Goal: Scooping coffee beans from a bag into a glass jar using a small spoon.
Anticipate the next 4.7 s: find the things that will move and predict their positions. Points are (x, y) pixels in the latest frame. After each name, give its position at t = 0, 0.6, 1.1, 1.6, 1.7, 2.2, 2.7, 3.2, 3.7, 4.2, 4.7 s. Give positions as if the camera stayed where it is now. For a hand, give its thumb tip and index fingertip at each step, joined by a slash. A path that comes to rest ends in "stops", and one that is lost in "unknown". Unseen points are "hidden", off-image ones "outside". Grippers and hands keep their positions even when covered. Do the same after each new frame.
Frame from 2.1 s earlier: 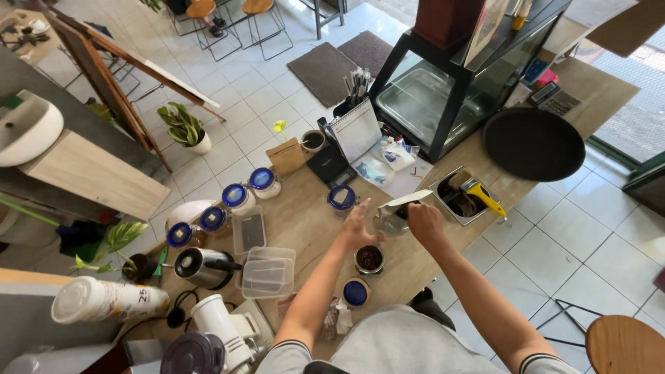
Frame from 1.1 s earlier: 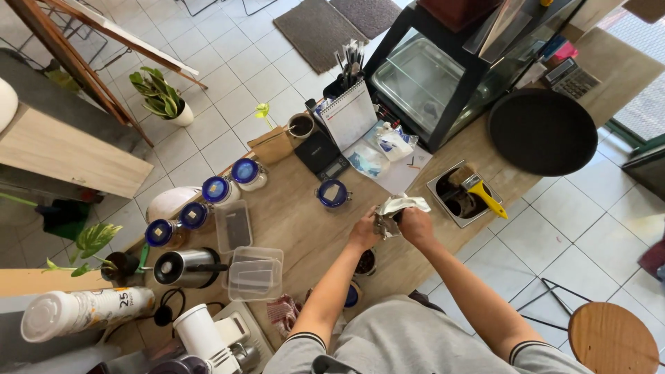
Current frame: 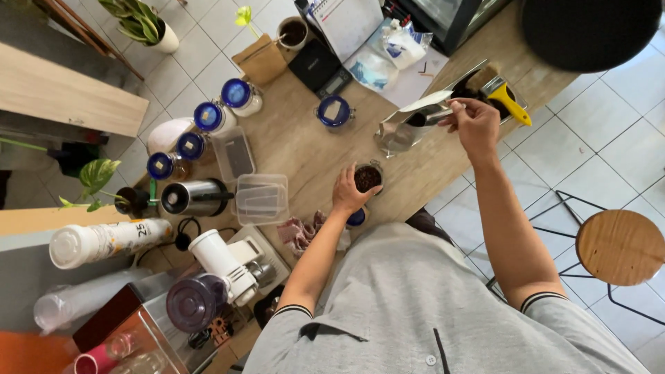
open glass jar of coffee beans: (367, 179) (365, 180) (361, 181) (377, 183) (376, 185) (374, 194) (372, 193) (373, 202) (372, 199) (370, 196) (371, 191)
small metal scoop spoon: (428, 116) (441, 115) (446, 121) (428, 159) (417, 172) (388, 185) (380, 190) (387, 191) (379, 196) (383, 188) (385, 178)
left hand: (382, 187)/(354, 163) (377, 194)/(351, 166) (374, 195)/(349, 168) (391, 208)/(365, 161) (391, 212)/(359, 160) (392, 221)/(362, 166) (392, 220)/(359, 166) (393, 226)/(362, 173) (392, 223)/(358, 173) (391, 218)/(356, 167) (393, 216)/(357, 167)
right hand: (456, 104)/(450, 103) (475, 106)/(468, 102) (482, 118)/(477, 113) (472, 148)/(466, 143) (457, 162)/(453, 157) (425, 200)/(404, 203) (412, 189)/(399, 191) (412, 196)/(399, 199) (401, 190)/(389, 184) (400, 188)/(394, 189) (416, 170)/(404, 173)

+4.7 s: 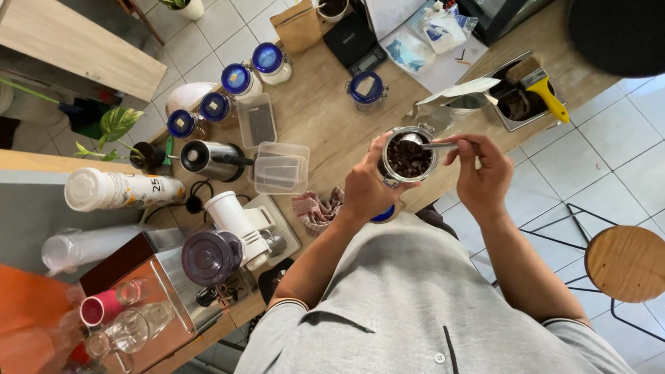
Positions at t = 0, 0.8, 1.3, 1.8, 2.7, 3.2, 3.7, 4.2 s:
open glass jar of coffee beans: (408, 156) (389, 152) (395, 154) (396, 151) stops
small metal scoop spoon: (426, 143) (399, 155) (413, 143) (414, 140) (414, 131) (407, 145) (403, 140) (407, 144)
left hand: (423, 186)/(393, 133) (406, 176)/(371, 134) (412, 178)/(379, 135) (412, 175)/(379, 132) stops
right hand: (460, 137)/(447, 139) (414, 156)/(408, 156) (439, 138)/(425, 138) (443, 154)/(428, 155) (442, 136)/(429, 137) (421, 154)/(415, 152) (430, 144)/(419, 145) (421, 151)/(416, 151)

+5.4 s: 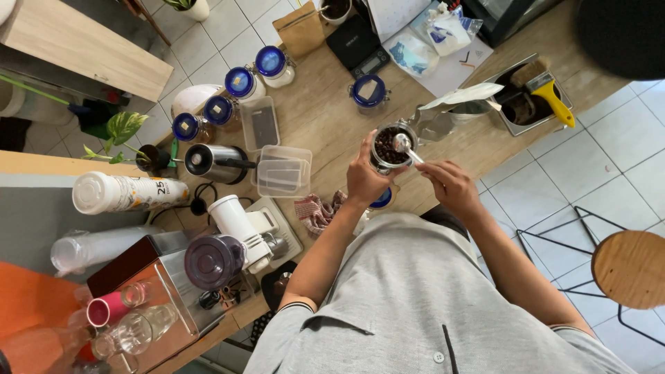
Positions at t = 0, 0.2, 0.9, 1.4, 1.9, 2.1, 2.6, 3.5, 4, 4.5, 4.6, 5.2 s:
silver foil coffee bag: (453, 111) (453, 111) (453, 111) (440, 105) (460, 86) (456, 80) (410, 164) (340, 181) (347, 180) (352, 170) stops
small metal scoop spoon: (408, 150) (410, 152) (507, 132) (497, 68) (523, 26) (548, 7) (479, 59) (397, 151) (362, 190) hidden hidden hidden
left hand: (408, 169)/(378, 131) (408, 167)/(379, 131) (415, 164)/(385, 137) (412, 163)/(387, 136) (417, 151)/(381, 133) (403, 140)/(383, 122) (355, 156)/(386, 144) (305, 181)/(319, 169) (316, 175)/(333, 165) (303, 170)/(317, 165) (302, 170)/(320, 166) (310, 171)/(326, 168)
right hand: (423, 170)/(418, 165) (425, 168)/(419, 164) (498, 123)/(490, 129) (449, 106)/(457, 97) (465, 69)/(467, 68) (479, 64)/(481, 61) (441, 150)/(442, 155) (398, 149)/(366, 140) (377, 171)/(374, 179) (368, 174)/(383, 184) (371, 171)/(385, 182) (387, 173)/(388, 161)

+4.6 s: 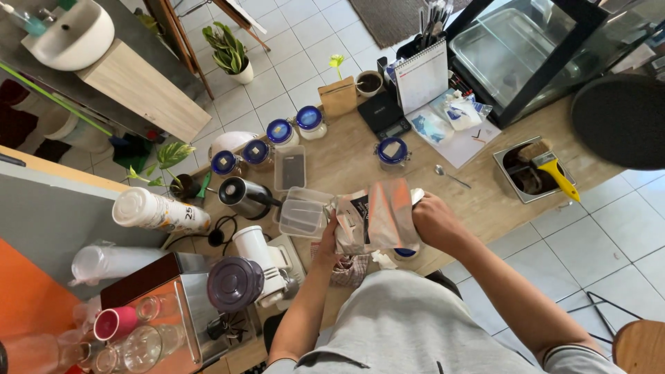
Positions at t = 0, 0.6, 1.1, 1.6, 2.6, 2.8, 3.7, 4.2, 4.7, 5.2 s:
silver foil coffee bag: (376, 217) (381, 216) (385, 213) (365, 197) (374, 199) (368, 213) (376, 222) (387, 207) (374, 199) (373, 201)
small metal scoop spoon: hidden hidden hidden (423, 172) (445, 179) (452, 200) (441, 185) (435, 178) (442, 172) (437, 197)
left hand: (331, 212)/(346, 211) (339, 213)/(352, 213) (335, 211)/(349, 208) (316, 214)/(333, 211) (333, 206)/(339, 212) (335, 217)/(346, 217) (339, 212)/(356, 210) (335, 204)/(347, 204) (326, 207)/(340, 213) (329, 206)/(342, 212)
right hand: (406, 214)/(417, 225) (413, 223)/(414, 212) (408, 189)/(407, 205) (443, 162)/(435, 166) (470, 179)/(465, 182) (426, 196)/(425, 195) (384, 211)/(386, 211) (425, 182)/(422, 178) (468, 163)/(461, 165) (443, 200)/(441, 199)

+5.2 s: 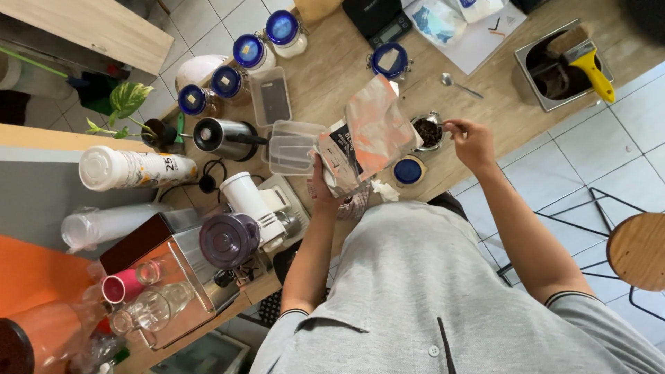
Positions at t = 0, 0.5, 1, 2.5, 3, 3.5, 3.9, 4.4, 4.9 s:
silver foil coffee bag: (367, 135) (352, 149) (356, 170) (358, 160) (365, 154) (376, 159) (393, 158) stops
small metal scoop spoon: (439, 122) (453, 113) (466, 97) (472, 129) (429, 120) (431, 156) hidden hidden hidden
left hand: (317, 147)/(334, 150) (321, 166)/(341, 157) (322, 167)/(349, 147) (330, 167)/(353, 159) (335, 158)/(358, 151) (340, 155)/(375, 137) (352, 150)/(363, 149) (338, 151)/(355, 147) (338, 146)/(355, 140)
right hand: (446, 125)/(444, 124) (467, 107)/(460, 110) (421, 96)/(425, 93) (424, 125)/(426, 123) (435, 117)/(421, 117) (450, 148)/(433, 149) (420, 153)/(421, 157) (420, 154)/(421, 153) (422, 144)/(428, 142)

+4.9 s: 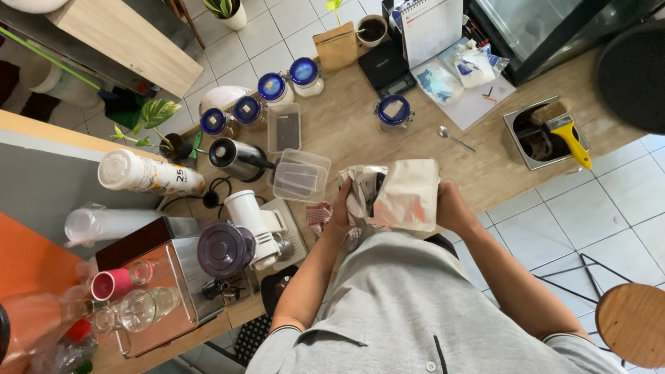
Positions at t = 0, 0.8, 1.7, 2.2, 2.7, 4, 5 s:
silver foil coffee bag: (393, 195) (405, 180) (365, 176) (373, 178) (376, 193) (387, 191) (394, 196)
small metal scoop spoon: hidden hidden (441, 168) (452, 154) (410, 196) hidden hidden
left hand: (346, 180)/(362, 177) (346, 176)/(363, 174) (320, 186)/(335, 181) (369, 209)/(344, 177) (343, 185)/(362, 182) (337, 183)/(354, 181) (341, 185)/(355, 188)
right hand: (424, 186)/(430, 185) (425, 176)/(431, 177) (448, 167)/(444, 168) (470, 155)/(467, 159) (399, 193)/(410, 199) (430, 199)/(440, 206) (422, 208)/(426, 200)

